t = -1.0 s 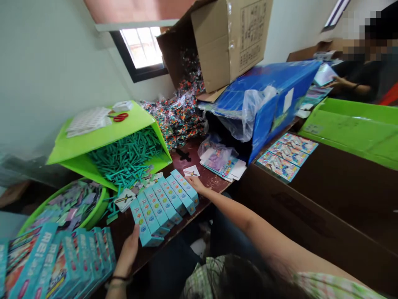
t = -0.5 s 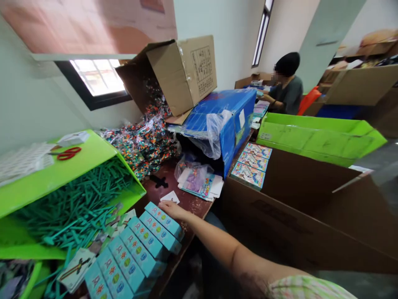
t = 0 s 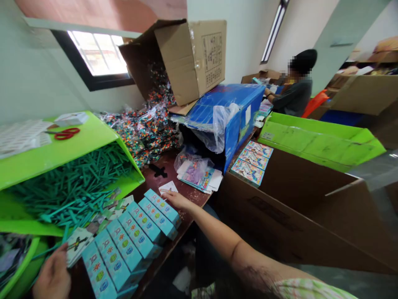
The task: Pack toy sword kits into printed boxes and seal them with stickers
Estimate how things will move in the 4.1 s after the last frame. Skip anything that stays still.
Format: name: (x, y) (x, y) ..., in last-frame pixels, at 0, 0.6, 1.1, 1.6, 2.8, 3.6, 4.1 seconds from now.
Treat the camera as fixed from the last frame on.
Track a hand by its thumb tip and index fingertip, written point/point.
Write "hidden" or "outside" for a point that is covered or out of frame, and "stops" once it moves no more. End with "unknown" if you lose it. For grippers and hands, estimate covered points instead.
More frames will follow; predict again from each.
row of teal printed boxes: (129, 241) (137, 244) (136, 236) (132, 234) (132, 236) (134, 242) (135, 240)
black toy sword piece: (158, 170) (155, 171) (165, 174) hidden (125, 192) stops
white sword picture card: (168, 189) (168, 189) (168, 189) (168, 189) (191, 214) (109, 192) (109, 192)
right hand: (161, 192)/(157, 198) (160, 180)/(159, 177) (169, 175)/(167, 176) unknown

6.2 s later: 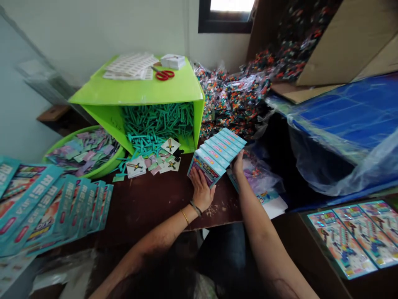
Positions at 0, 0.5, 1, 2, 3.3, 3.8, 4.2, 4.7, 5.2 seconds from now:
row of teal printed boxes: (217, 155) (217, 156) (225, 146) (224, 148) (227, 149) stops
larger batch of teal printed boxes: (53, 208) (53, 208) (53, 208) (53, 208) (25, 213) (10, 266) (56, 261) (128, 216) (121, 214)
left hand: (215, 184)/(199, 169) (216, 186)/(201, 172) (222, 181)/(209, 162) (222, 174)/(204, 155) (43, 251)/(48, 242) unknown

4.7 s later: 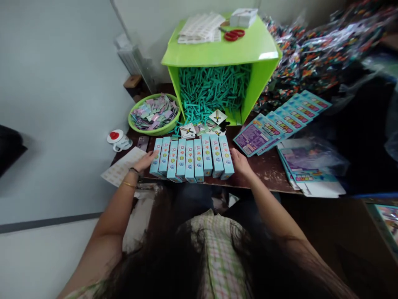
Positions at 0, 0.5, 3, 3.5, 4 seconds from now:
larger batch of teal printed boxes: (192, 158) (193, 152) (206, 151) (200, 148) (192, 153)
left hand: (163, 149)/(161, 154) (167, 174)/(162, 169) unknown
right hand: (230, 147)/(224, 154) (237, 161)/(230, 147) (225, 163)/(223, 148) (232, 159)/(225, 149) (229, 159)/(224, 152)

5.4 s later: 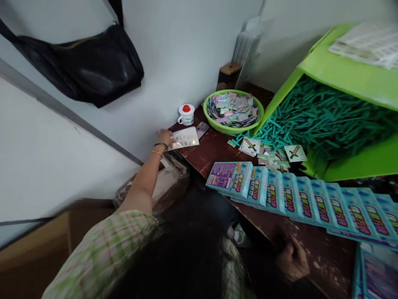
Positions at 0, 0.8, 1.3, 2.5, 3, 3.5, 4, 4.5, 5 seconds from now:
white sticker sheet: (184, 138) outside outside outside (241, 239) (223, 205) (224, 211) (243, 233) (263, 251)
left hand: (178, 138)/(172, 136) (267, 241)/(267, 230) (291, 255)/(275, 244) (289, 256)/(270, 247) (225, 193)/(219, 192) (219, 184)/(216, 186) (222, 186)/(220, 188) (245, 204)/(233, 205) (259, 223)/(245, 223)
right hand: (287, 238)/(282, 231) outside outside (305, 273)/(308, 257) (261, 183)/(273, 168) (249, 175)/(255, 159) (262, 180)/(262, 184) (245, 202)/(244, 201) (261, 235)/(259, 236)

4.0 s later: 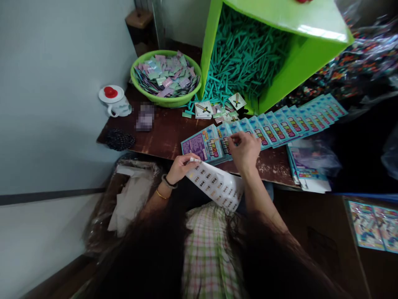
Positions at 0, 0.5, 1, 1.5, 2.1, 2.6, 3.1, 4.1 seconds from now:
white sticker sheet: (215, 184) (234, 192) (249, 194) (249, 190) (252, 197) (250, 191) (248, 197) (260, 193)
left hand: (200, 162)/(199, 165) (226, 166)/(217, 172) (242, 174)/(232, 180) (244, 178)/(240, 183) (246, 176)/(238, 183) (240, 177)/(225, 183) (238, 183)/(226, 189) (242, 176)/(236, 174)
right hand: (228, 137)/(228, 141) (226, 164)/(224, 164) (250, 182)/(248, 184) (248, 175)/(246, 158) (249, 171)/(251, 159) (250, 138)/(254, 123) (263, 130)/(262, 134) (285, 198)/(285, 191)

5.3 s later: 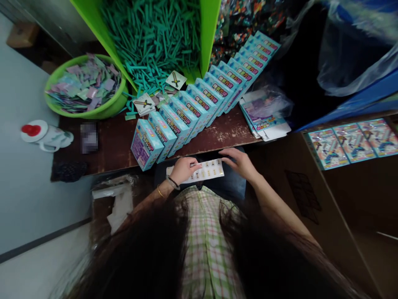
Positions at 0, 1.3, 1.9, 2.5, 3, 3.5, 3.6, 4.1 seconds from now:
white sticker sheet: (200, 171) (199, 175) (195, 176) (199, 180) (200, 179) (199, 177) (201, 176) (208, 164)
left hand: (200, 166)/(196, 169) (203, 168)/(198, 172) (200, 168)/(197, 172) (199, 175)/(196, 178) (199, 173)/(196, 176) (200, 172)/(196, 175) (201, 171)/(198, 173) (200, 161)/(201, 157)
right hand: (223, 157)/(221, 155) (214, 166)/(206, 157) (208, 164)/(200, 144) (189, 102)/(189, 73) (201, 95)/(208, 67) (212, 87)/(212, 90) (210, 88)/(210, 89) (213, 159)/(213, 161)

